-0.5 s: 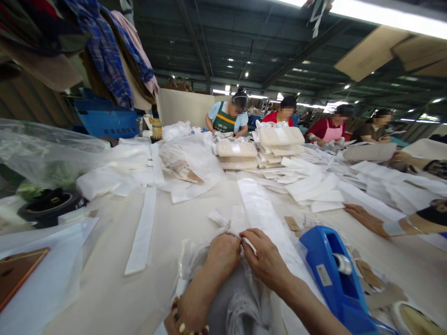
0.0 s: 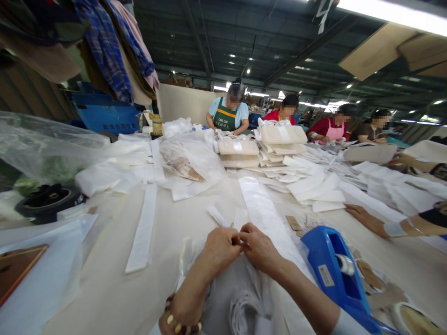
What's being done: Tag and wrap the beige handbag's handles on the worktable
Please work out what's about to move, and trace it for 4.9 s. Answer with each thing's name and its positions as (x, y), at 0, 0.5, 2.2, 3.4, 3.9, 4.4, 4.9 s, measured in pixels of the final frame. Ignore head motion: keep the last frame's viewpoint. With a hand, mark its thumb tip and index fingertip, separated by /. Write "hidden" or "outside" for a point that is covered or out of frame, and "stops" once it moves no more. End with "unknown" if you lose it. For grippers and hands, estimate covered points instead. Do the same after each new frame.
beige handbag: (230, 309) (227, 311) outside (223, 320) (218, 287) stops
white wrapping paper strip: (240, 226) (231, 237) (218, 296) (217, 304) (217, 282) (216, 274) (216, 274)
left hand: (238, 245)/(239, 250) (228, 213)/(233, 223) (211, 213)/(235, 216) outside outside/(222, 330) outside/(222, 288) outside/(221, 296)
right hand: (245, 244)/(235, 245) (245, 226)/(236, 218) outside unknown

